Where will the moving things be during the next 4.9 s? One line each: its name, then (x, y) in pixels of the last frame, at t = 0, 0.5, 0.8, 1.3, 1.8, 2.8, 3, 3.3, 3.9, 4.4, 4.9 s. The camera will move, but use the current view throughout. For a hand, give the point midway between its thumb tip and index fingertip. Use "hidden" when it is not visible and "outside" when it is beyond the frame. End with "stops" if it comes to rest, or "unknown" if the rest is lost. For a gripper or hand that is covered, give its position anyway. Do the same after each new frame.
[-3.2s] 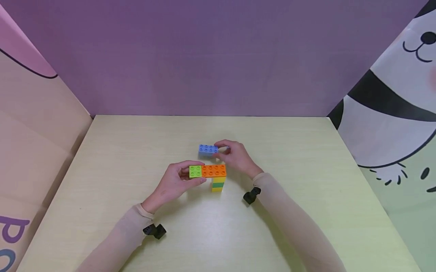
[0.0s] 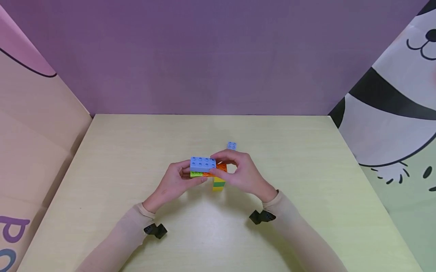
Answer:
left hand: (215, 171) (215, 171) (215, 171) (215, 171) (215, 171) (212, 163) (212, 163) (213, 162) (216, 167) stops
right hand: (219, 166) (220, 167) (220, 166) (218, 167) (219, 167) (219, 168) (218, 168) (218, 168) (219, 168) (219, 168) (229, 156)

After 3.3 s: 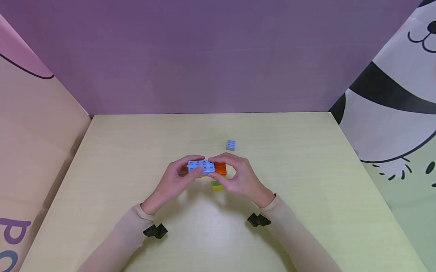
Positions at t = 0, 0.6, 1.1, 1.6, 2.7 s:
right hand: (217, 169) (217, 168) (218, 168) (228, 156) (242, 143)

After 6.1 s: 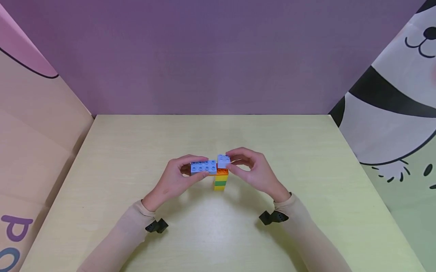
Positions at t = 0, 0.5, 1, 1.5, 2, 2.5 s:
left hand: (217, 167) (217, 168) (218, 169) (211, 168) (210, 169) (208, 161)
right hand: (234, 161) (232, 169) (231, 171) (232, 170) (233, 171) (231, 174)

